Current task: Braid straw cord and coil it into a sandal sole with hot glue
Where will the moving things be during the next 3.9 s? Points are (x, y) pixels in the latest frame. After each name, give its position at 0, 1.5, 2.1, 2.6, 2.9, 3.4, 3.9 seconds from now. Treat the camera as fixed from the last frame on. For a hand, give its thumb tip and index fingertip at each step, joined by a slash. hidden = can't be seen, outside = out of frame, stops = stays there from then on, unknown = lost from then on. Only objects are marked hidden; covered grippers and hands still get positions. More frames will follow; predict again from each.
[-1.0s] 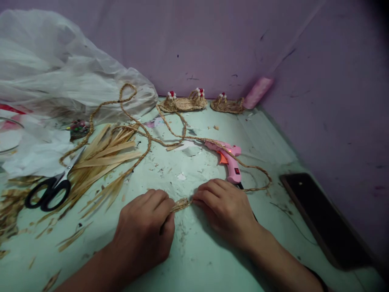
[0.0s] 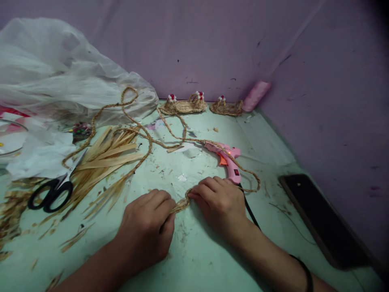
braided straw cord with coiled end: (182, 204) (178, 208) (171, 210) (174, 210) (172, 212) (175, 210) (172, 210)
left hand: (170, 210)/(177, 210) (174, 212)/(173, 215) (160, 221)/(171, 191) (166, 213)/(169, 212) (167, 214)/(171, 213) stops
right hand: (191, 189)/(194, 195) (185, 213)/(179, 212) (185, 213)/(180, 210) (184, 213)/(179, 204) (179, 214)/(174, 211) (183, 217)/(180, 200) (178, 212)/(176, 210)

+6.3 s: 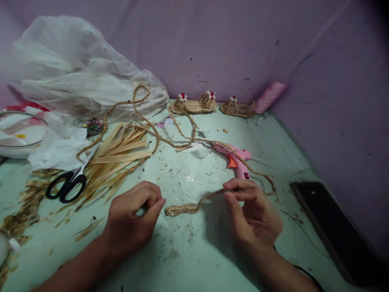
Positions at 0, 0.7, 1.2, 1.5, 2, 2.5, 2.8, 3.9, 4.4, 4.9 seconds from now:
braided straw cord with coiled end: (183, 209) (182, 210) (183, 219) (188, 209) (189, 206) (186, 210) (190, 212) (191, 203) (186, 214) (186, 214)
left hand: (161, 196)/(150, 214) (154, 185)/(157, 169) (164, 206)/(178, 190) (169, 205)/(178, 208) (179, 215)/(187, 220) (178, 213)/(184, 209) (177, 213)/(183, 216) (175, 209)/(180, 201) (179, 214)/(187, 215) (179, 216)/(185, 218)
right hand: (228, 196)/(229, 202) (214, 199)/(207, 187) (194, 214)/(184, 215) (210, 207)/(202, 209) (200, 211)/(189, 214) (197, 217)/(191, 205) (197, 215)/(191, 209) (205, 205)/(200, 200) (198, 212)/(191, 213) (199, 213)/(193, 210)

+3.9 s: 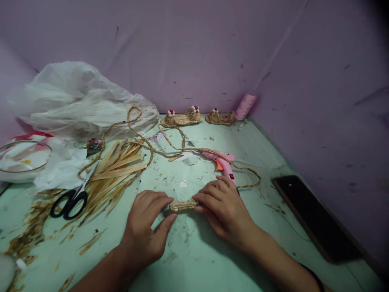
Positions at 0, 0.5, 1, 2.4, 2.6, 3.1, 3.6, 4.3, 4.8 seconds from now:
braided straw cord with coiled end: (184, 205) (181, 216) (180, 217) (186, 220) (186, 221) (185, 218) (171, 204) (159, 187) (152, 189)
left hand: (170, 213)/(173, 204) (175, 218)/(182, 218) (174, 219)/(180, 221) (176, 233)/(182, 240) (175, 230)/(181, 238) (173, 223)/(180, 225) (161, 213)/(167, 211) (148, 201)/(148, 197) (141, 202)/(144, 196)
right hand: (196, 206)/(192, 202) (190, 213)/(185, 215) (191, 214)/(186, 212) (190, 221)/(186, 228) (191, 220)/(187, 228) (198, 234)/(197, 205) (235, 198)/(252, 214) (244, 179)/(247, 161) (225, 176)/(225, 175)

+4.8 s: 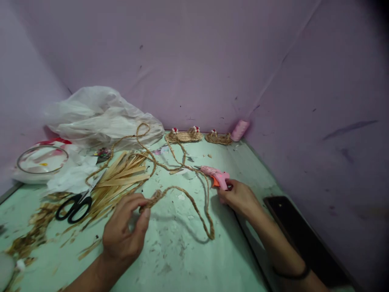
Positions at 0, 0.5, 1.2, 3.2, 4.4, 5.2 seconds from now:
braided straw cord with coiled end: (156, 197) (166, 213) (168, 216) (171, 228) (173, 234) (178, 241)
pink hot glue gun: (218, 178) (244, 193) (226, 221) stops
left hand: (145, 209)/(148, 203) (152, 214)/(160, 210) (154, 216)/(164, 213) (151, 225)/(165, 223) (152, 230)/(163, 230) (153, 239)/(167, 235)
right hand: (221, 192)/(221, 191) (245, 209)/(236, 208) (227, 239)/(220, 232) (237, 234)/(225, 230) (240, 236)/(230, 236) (236, 236)/(222, 235)

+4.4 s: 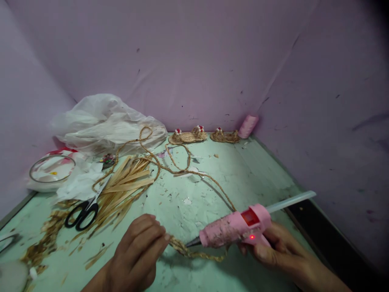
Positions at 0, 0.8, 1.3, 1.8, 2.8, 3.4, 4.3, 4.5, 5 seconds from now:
braided straw cord with coiled end: (179, 245) (184, 252) (188, 253) (185, 249) (174, 249) (173, 248) (174, 246) (174, 248) (175, 250)
pink hot glue gun: (242, 228) (239, 229) (238, 230) (246, 193) (233, 174) stops
left hand: (156, 240)/(167, 240) (157, 250)/(172, 246) (160, 259)/(176, 249) (159, 249)/(174, 246) (158, 252)/(169, 250) (162, 246)/(168, 251) (162, 248)/(169, 253) stops
right hand: (255, 249)/(244, 248) (250, 249)/(233, 245) (246, 248)/(231, 252) (247, 204)/(244, 213) (194, 255)/(194, 256) (194, 247)/(196, 250) (188, 226)/(192, 230) (189, 231)/(185, 237) (199, 251)/(180, 245)

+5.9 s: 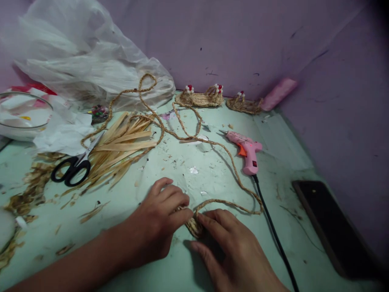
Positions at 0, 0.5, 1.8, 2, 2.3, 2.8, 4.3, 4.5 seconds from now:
braided straw cord with coiled end: (193, 225) (190, 224) (180, 225) (178, 224) (181, 224) (181, 222) (187, 219) (187, 215)
left hand: (175, 217)/(190, 219) (181, 200)/(180, 203) (173, 234)/(182, 228) (169, 230)/(179, 225) (171, 232)/(177, 230) (172, 231)/(172, 234) (178, 229)/(179, 226) (176, 225)/(179, 221)
right hand: (197, 242)/(192, 223) (206, 222)/(196, 233) (190, 227)/(183, 215) (188, 228)/(183, 218) (194, 228)/(185, 226) (191, 229)/(189, 230) (205, 221)/(198, 214) (227, 207)/(224, 200)

